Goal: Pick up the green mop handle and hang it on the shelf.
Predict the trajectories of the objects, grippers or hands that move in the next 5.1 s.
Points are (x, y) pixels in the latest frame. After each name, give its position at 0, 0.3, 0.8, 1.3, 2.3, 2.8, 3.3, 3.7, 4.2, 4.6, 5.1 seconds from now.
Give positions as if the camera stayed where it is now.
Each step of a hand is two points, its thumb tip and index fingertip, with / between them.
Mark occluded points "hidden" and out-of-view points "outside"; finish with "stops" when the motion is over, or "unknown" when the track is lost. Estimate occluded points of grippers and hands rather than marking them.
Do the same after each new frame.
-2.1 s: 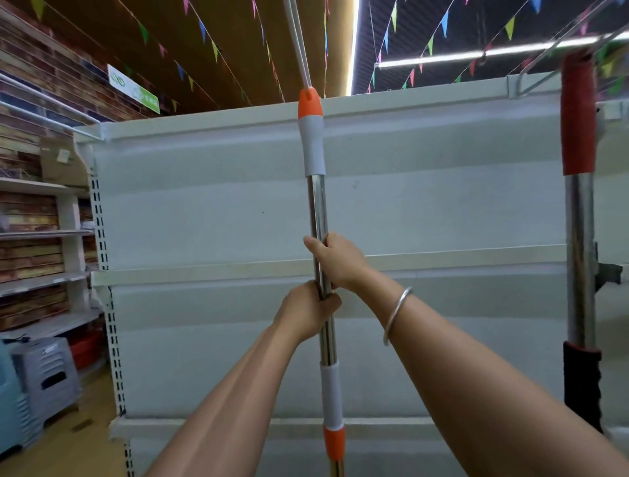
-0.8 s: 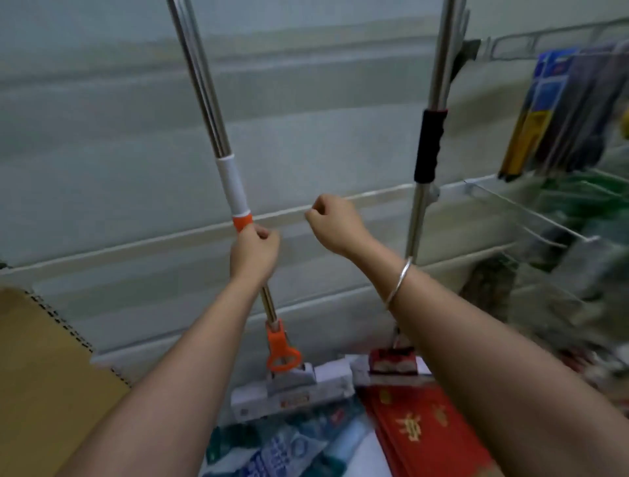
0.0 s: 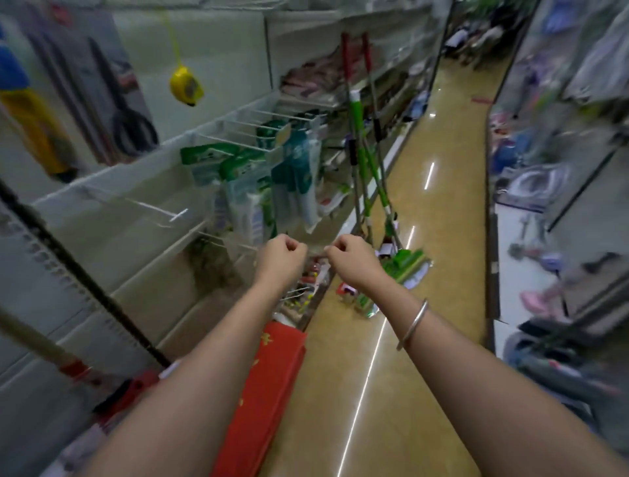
green mop with white tip: (363, 165) (363, 165) (363, 165) (363, 165) (371, 166) (382, 164) (383, 143) (409, 129) (396, 207) outside hidden
left hand: (301, 245)/(303, 252) (382, 204)/(383, 208) (386, 147)/(387, 152) (371, 134)/(371, 135) (376, 155)/(364, 152) (386, 153)/(382, 152) (388, 119)/(383, 123) (429, 72)/(411, 88) (404, 88)/(432, 127) unknown
right hand: (325, 246)/(331, 258) (404, 210)/(408, 220) (407, 155)/(406, 164) (383, 142)/(384, 146) (370, 170)/(369, 170) (381, 170)/(384, 168) (386, 151)/(380, 154) (407, 135)/(403, 137) (414, 188)/(416, 197) unknown

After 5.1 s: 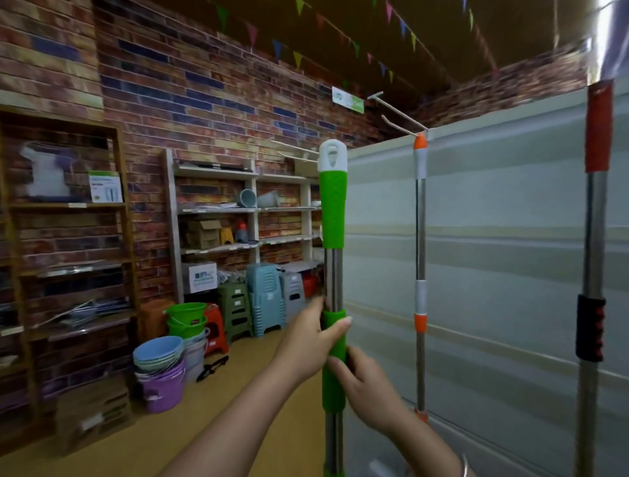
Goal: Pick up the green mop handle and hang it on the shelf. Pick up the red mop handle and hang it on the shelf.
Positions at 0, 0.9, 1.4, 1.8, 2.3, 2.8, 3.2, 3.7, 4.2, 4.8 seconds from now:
green mop with white tip: (334, 364) (274, 263) (274, 239) (278, 236) (299, 239) (316, 238) (321, 238) (321, 240) (314, 251) hidden
left hand: (351, 314)/(342, 312) (284, 239)/(283, 237) (282, 219)/(284, 216) (289, 217)/(288, 214) (308, 220)/(309, 219) (324, 220)/(326, 218) (329, 220)/(331, 216) (331, 230)/(328, 232) (337, 266)/(329, 273) (444, 349)/(431, 356)
right hand: (326, 354)/(323, 360) (273, 258)/(274, 261) (275, 235)/(278, 240) (281, 233)/(281, 237) (299, 235)/(303, 241) (317, 234)/(319, 239) (322, 234)/(327, 239) (327, 243)/(331, 247) (334, 272)/(341, 274) (422, 365)/(438, 370)

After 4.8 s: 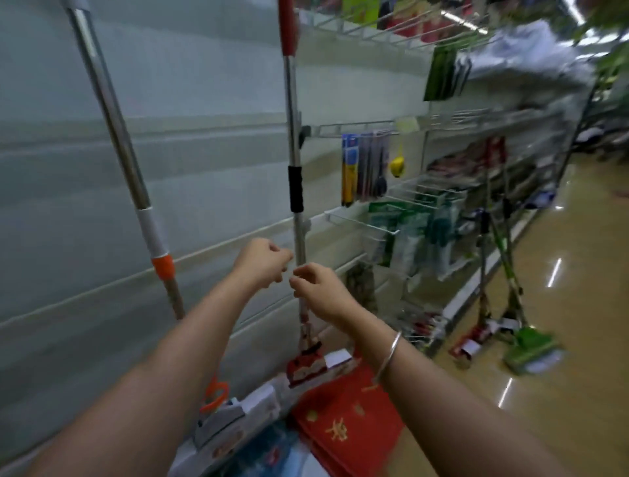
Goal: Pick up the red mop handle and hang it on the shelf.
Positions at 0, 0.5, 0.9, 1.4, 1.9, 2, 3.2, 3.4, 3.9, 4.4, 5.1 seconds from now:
red mop with black ribbed grip: (485, 224) (485, 224) (485, 224) (485, 224) (485, 224) (485, 224) (487, 225) (494, 226) (502, 225) (516, 226) (499, 249)
left hand: (290, 250)/(288, 263) (494, 255)/(495, 262) (545, 241)/(547, 246) (549, 218)/(549, 221) (523, 206)/(524, 208) (516, 206)/(518, 208) (494, 218)/(490, 214) (501, 218)/(498, 214) (513, 215)/(506, 213) (527, 214)/(518, 213) (503, 228)/(504, 224)
right hand: (290, 277)/(291, 273) (501, 266)/(495, 265) (544, 250)/(539, 250) (558, 225)/(555, 225) (538, 212)/(537, 211) (530, 212)/(530, 212) (489, 227)/(483, 227) (494, 228)/(488, 228) (504, 227)/(496, 226) (522, 228)/(510, 227) (507, 248)/(490, 252)

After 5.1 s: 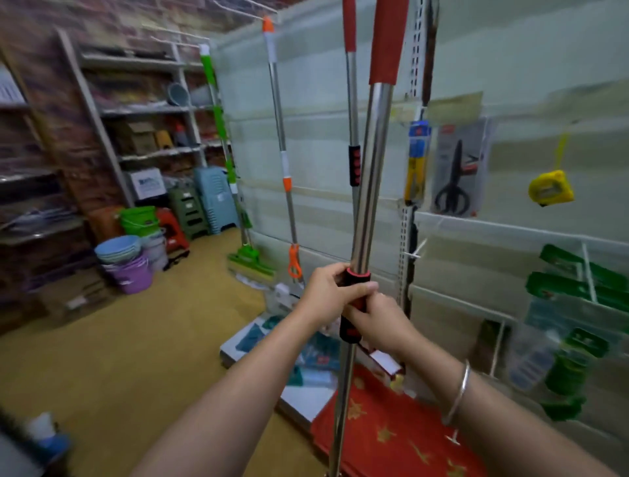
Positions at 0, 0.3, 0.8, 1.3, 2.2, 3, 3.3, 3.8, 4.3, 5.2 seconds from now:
red mop with black ribbed grip: (354, 305) (312, 236) (300, 178) (316, 167) (305, 153) (310, 158) (313, 160) (322, 160) (332, 158) (339, 164)
left hand: (374, 288)/(370, 278) (326, 216)/(324, 210) (310, 162)/(309, 157) (323, 154)/(323, 148) (326, 158)/(331, 155) (331, 164)/(334, 160) (333, 163)/(337, 160) (341, 163)/(343, 160) (353, 159)/(355, 155) (348, 184)/(345, 162)
right hand: (340, 301)/(345, 298) (300, 231)/(307, 234) (288, 171)/(298, 183) (307, 163)/(316, 168) (304, 39)/(308, 42) (312, 50)/(320, 47) (318, 52)/(326, 51) (330, 58)/(336, 59) (339, 60)/(347, 59) (362, 169)/(370, 168)

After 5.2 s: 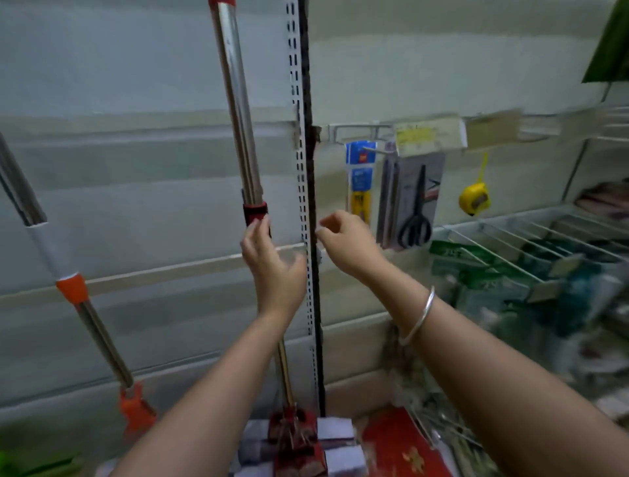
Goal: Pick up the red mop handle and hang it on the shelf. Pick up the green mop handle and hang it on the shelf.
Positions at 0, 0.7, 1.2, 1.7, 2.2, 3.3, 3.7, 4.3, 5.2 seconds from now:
left hand: (295, 254)/(268, 219) outside outside outside outside outside outside outside outside
right hand: (316, 224)/(317, 218) outside outside outside outside outside outside outside outside

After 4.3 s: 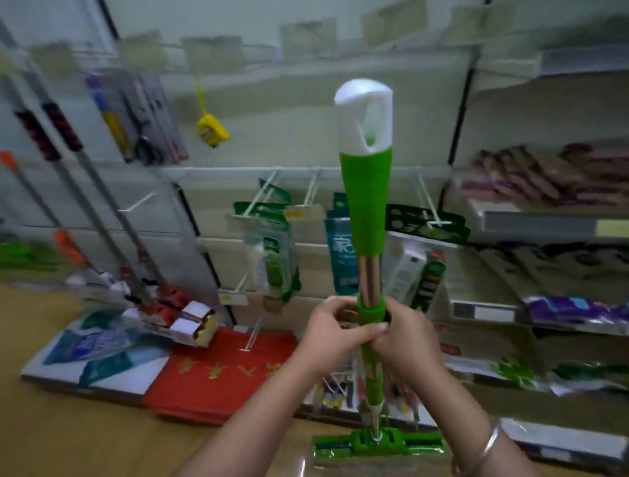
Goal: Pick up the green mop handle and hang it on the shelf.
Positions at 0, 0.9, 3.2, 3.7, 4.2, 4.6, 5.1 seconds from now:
green mop with white tip: (372, 329) outside outside outside outside outside outside
left hand: (382, 329)/(374, 311) outside outside unknown
right hand: (361, 325)/(361, 308) outside outside outside outside outside outside

